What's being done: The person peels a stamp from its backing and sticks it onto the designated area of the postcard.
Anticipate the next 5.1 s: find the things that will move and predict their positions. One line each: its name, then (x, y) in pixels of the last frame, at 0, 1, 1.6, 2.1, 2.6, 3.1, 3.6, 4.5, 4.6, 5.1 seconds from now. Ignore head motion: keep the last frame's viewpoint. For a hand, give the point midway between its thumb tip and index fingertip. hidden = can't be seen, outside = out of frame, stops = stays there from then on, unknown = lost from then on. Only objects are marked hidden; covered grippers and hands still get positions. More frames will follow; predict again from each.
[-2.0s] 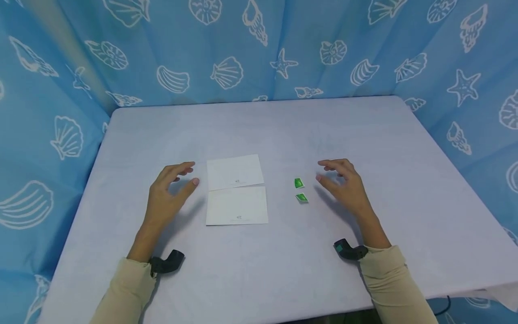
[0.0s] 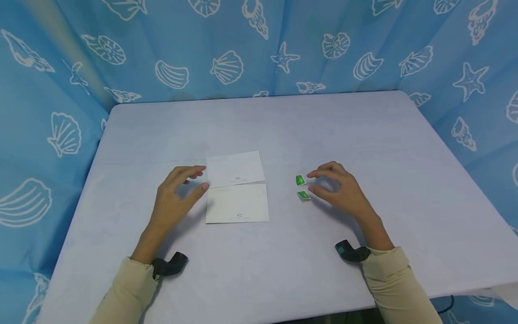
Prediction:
green postage stamp: (303, 195) (303, 195) (303, 195) (303, 195) (302, 191) (305, 186) (301, 183) (293, 181) (292, 181) (287, 182)
left hand: (212, 177) (217, 180) (218, 181) (219, 181) (220, 181) (219, 181) (221, 181) (225, 181) stops
right hand: (312, 183) (310, 189) (307, 193) (308, 196) (311, 193) (314, 185) (311, 182) (303, 181) (301, 181) (296, 182)

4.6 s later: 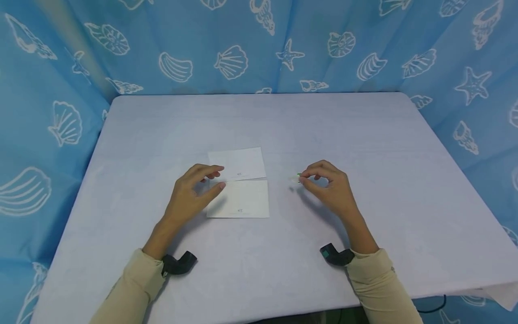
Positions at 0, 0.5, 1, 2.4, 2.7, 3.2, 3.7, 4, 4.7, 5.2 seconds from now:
green postage stamp: (295, 179) (290, 180) (285, 180) (273, 180) (271, 180) (267, 182) (263, 182) (259, 182) (252, 183) (252, 183)
left hand: (228, 177) (229, 177) (233, 178) (242, 179) (243, 179) (250, 182) (253, 182) (256, 183) (255, 185) (251, 186)
right hand: (304, 179) (299, 180) (294, 181) (283, 181) (281, 181) (277, 183) (273, 183) (268, 183) (263, 183) (264, 180)

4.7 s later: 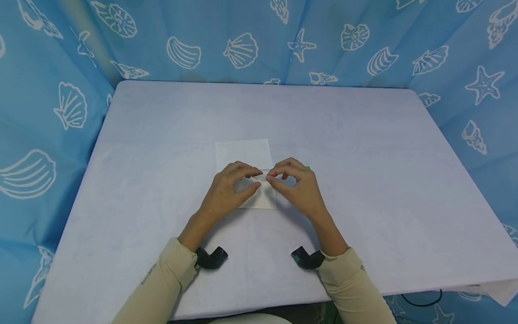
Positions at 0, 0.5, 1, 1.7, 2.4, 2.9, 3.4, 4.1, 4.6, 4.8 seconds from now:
green postage stamp: (261, 177) (261, 177) (256, 173) stops
left hand: (264, 180) (260, 180) (258, 177) stops
right hand: (272, 178) (273, 175) (265, 181) (261, 175) (264, 176) (266, 175) stops

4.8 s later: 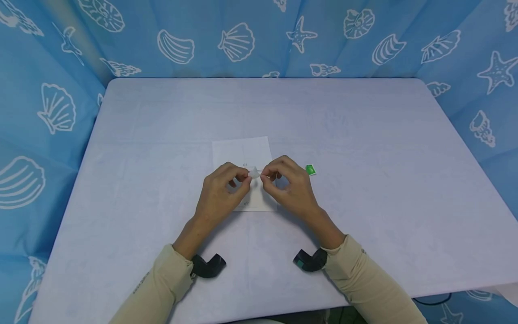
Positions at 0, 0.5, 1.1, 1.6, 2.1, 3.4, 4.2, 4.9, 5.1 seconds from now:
clear stamp backing: hidden hidden (260, 172) (261, 173) (261, 173) (264, 172) (272, 171) (289, 172) (289, 172)
right hand: (268, 177) (268, 176) (269, 176) (270, 176) (271, 176) (277, 175) (283, 172) (298, 176) (298, 177)

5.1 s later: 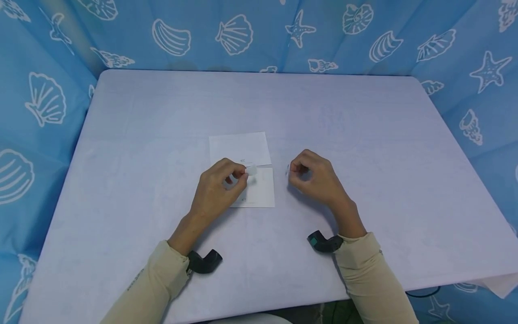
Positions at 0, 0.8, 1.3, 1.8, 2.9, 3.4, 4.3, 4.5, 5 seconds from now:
left hand: (251, 175) (251, 175) (251, 176) (252, 173) (255, 177) (255, 173) (246, 167) (228, 158) (220, 154)
right hand: (296, 173) (301, 173) (296, 169) (272, 176) (266, 175) stops

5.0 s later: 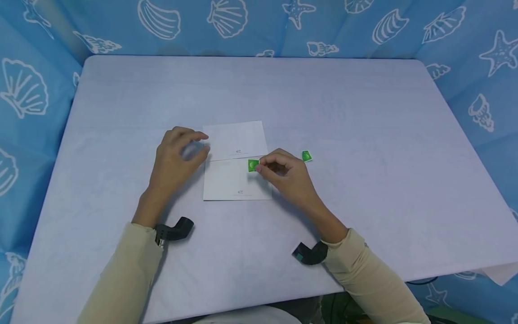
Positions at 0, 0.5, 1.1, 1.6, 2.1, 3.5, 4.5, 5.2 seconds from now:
green postage stamp: (253, 166) (254, 162) (262, 149) (262, 144) (261, 136) (258, 127) (257, 125) hidden
right hand: (262, 167) (262, 164) (271, 152) (269, 147) (269, 139) (266, 129) (265, 125) (260, 132)

